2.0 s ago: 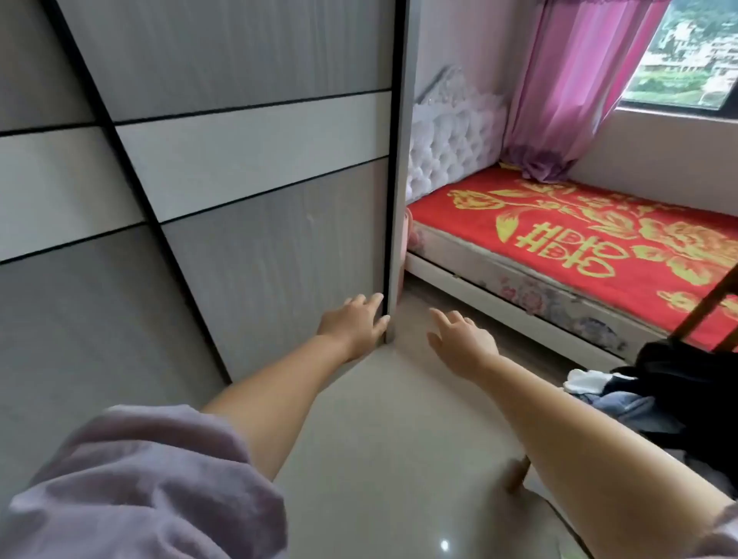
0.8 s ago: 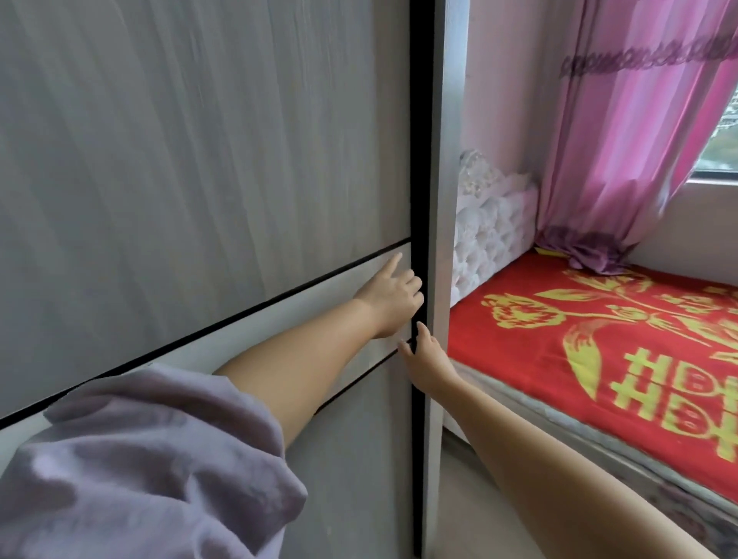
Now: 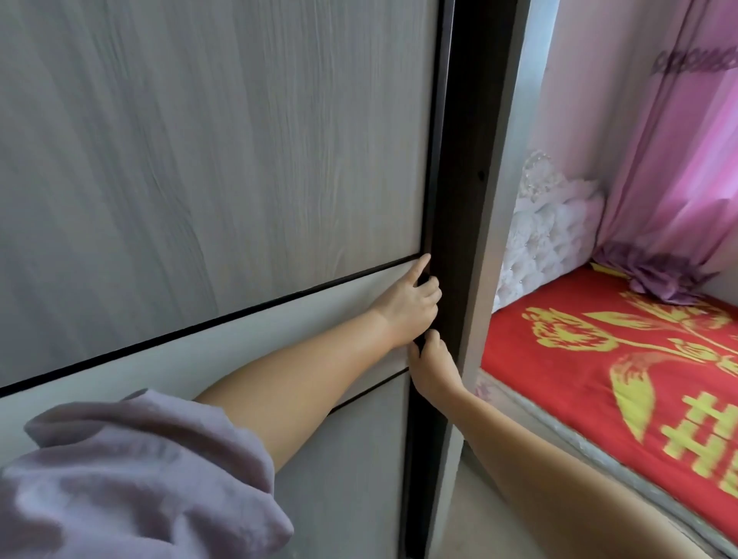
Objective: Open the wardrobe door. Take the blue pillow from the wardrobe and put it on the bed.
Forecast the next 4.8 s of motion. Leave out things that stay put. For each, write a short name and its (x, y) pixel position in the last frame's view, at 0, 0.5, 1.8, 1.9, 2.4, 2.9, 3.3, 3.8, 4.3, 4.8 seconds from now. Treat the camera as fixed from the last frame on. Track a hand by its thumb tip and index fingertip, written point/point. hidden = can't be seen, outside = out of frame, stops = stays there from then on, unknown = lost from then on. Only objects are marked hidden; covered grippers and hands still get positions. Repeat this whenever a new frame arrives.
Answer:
gray sliding wardrobe door: (231, 300) outside hidden hidden hidden hidden hidden hidden hidden hidden
blue pillow: hidden outside outside outside outside outside outside outside (264, 478) (267, 503)
left hand: (419, 305)/(424, 293) (251, 358)/(257, 360) outside outside outside (256, 519)/(246, 502) (253, 457)/(247, 445) (243, 479)/(239, 457) (253, 485)/(242, 469) (228, 505)/(226, 511)
right hand: (412, 341)/(421, 342) (266, 409)/(284, 405) outside outside (63, 517)/(105, 507) (308, 489)/(303, 455) (293, 441)/(295, 418) (287, 447)/(285, 428) (283, 465)/(285, 445) (296, 481)/(299, 478)

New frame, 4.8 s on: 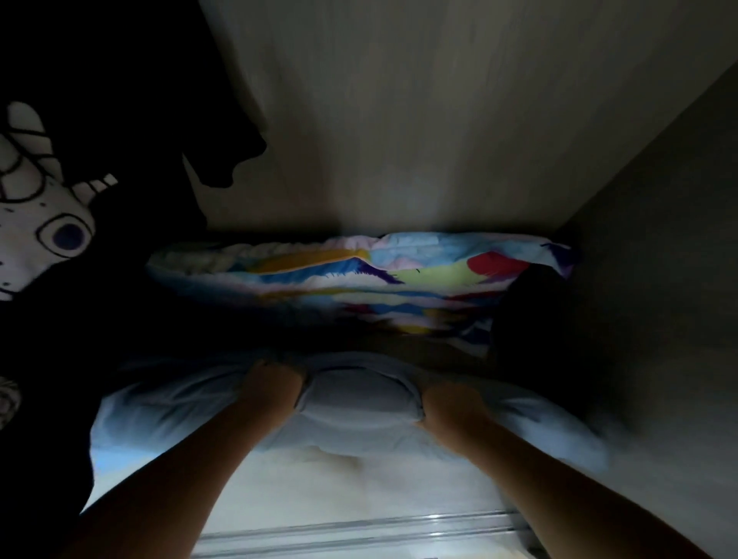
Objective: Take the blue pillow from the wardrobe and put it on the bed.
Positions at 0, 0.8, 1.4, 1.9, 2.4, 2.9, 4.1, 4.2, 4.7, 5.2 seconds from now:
blue pillow: (355, 409) (504, 490) hidden hidden hidden hidden hidden hidden hidden hidden
left hand: (295, 378)/(292, 376) (377, 352)/(394, 276) unknown
right hand: (414, 405)/(417, 392) (647, 536)/(652, 459) unknown

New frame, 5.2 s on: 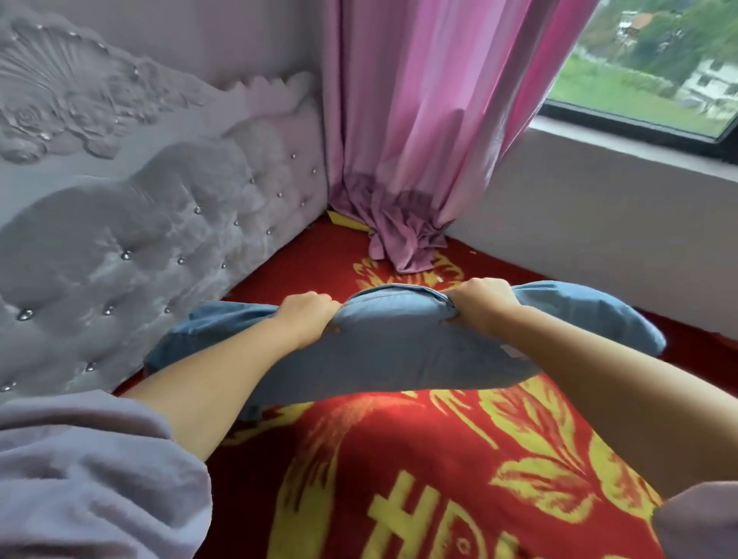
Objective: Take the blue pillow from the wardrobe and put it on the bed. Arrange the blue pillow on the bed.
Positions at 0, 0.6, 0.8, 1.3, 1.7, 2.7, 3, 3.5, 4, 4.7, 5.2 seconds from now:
blue pillow: (394, 343) (403, 305) (413, 276) (374, 249) (345, 203) (341, 240) (341, 237) (349, 231) (349, 237) stops
left hand: (339, 320)/(336, 311) (358, 283)/(348, 279) (368, 270)/(359, 270) (332, 245)/(316, 242) (309, 202)/(293, 204) (303, 273)/(278, 272) (289, 279)/(268, 305) (302, 272)/(276, 289) (303, 180)/(286, 173) (227, 132)/(207, 117) (345, 95)/(336, 79)
right hand: (440, 315)/(448, 305) (441, 263)/(446, 257) (443, 245)/(442, 238) (392, 208)/(395, 199) (367, 171)/(368, 163) (342, 217)/(333, 212) (346, 226)/(336, 216) (355, 219)/(348, 212) (337, 160)/(332, 157) (295, 114)/(291, 115) (380, 106)/(380, 103)

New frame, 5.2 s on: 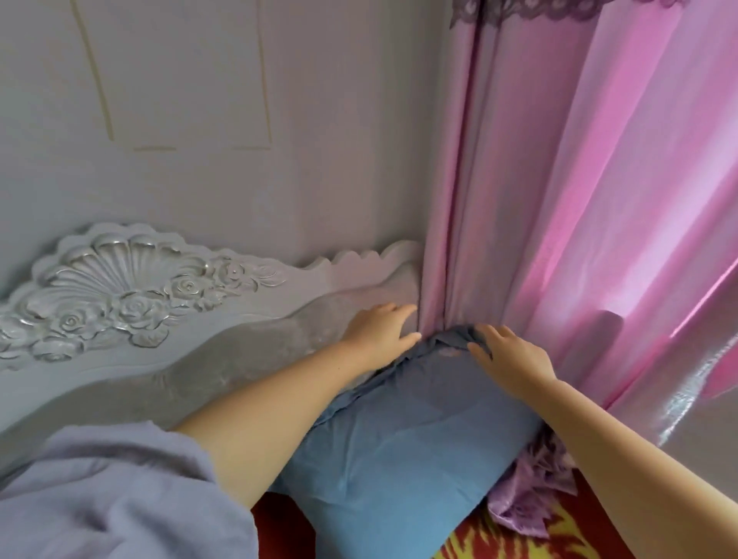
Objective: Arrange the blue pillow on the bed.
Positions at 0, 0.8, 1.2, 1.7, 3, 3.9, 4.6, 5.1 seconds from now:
left hand: (416, 329)/(412, 300) (397, 475)/(376, 444) outside/(206, 523) outside/(430, 544) outside outside unknown
right hand: (471, 339)/(475, 326) (490, 440)/(487, 419) (313, 528)/(329, 489) outside outside outside unknown

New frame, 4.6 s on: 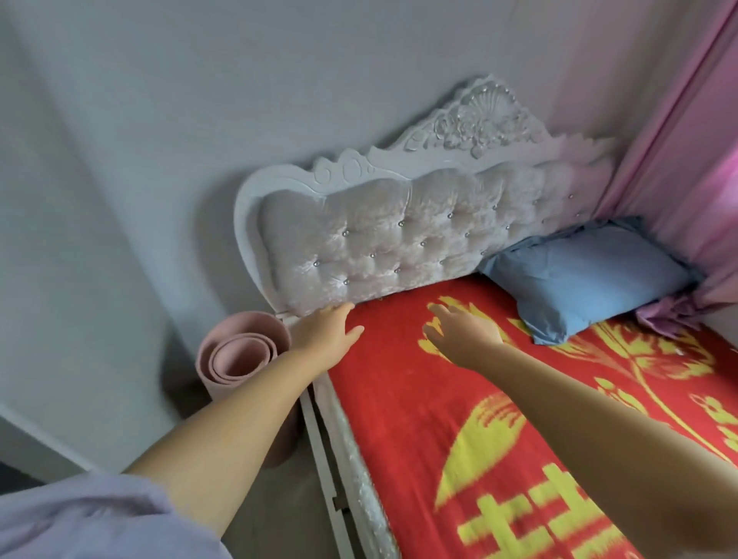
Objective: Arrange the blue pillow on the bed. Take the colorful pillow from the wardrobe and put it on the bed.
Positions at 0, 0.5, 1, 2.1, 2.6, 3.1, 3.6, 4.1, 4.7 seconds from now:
colorful feather-print pillow: hidden hidden (17, 392) (17, 392) (17, 392) (47, 392) outside outside outside
left hand: (362, 323)/(351, 301) (354, 375)/(351, 351) outside/(156, 527) outside outside outside outside outside outside
right hand: (424, 321)/(431, 306) (417, 380)/(431, 360) (235, 545)/(261, 506) outside (32, 392)/(45, 367) (53, 387)/(63, 367) (13, 392)/(25, 393) outside outside

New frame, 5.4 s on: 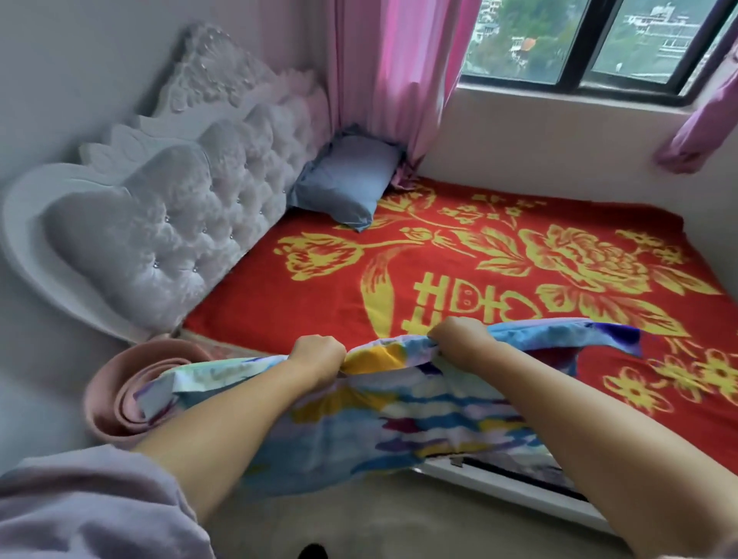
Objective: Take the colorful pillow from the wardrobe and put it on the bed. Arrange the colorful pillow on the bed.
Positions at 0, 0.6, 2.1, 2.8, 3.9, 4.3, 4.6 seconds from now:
colorful feather-print pillow: (386, 409) (354, 278) (323, 283) (303, 262) stops
left hand: (339, 370)/(334, 365) (318, 241)/(316, 244) (283, 238)/(285, 242) (257, 249)/(246, 254) (287, 196)/(285, 192) (301, 193)/(295, 186) (295, 200)/(286, 193)
right hand: (439, 348)/(441, 348) (390, 214)/(389, 220) (364, 297)/(367, 304) (334, 270)/(342, 277) (317, 203)/(321, 194) (346, 190)/(345, 178) (338, 194)/(331, 184)

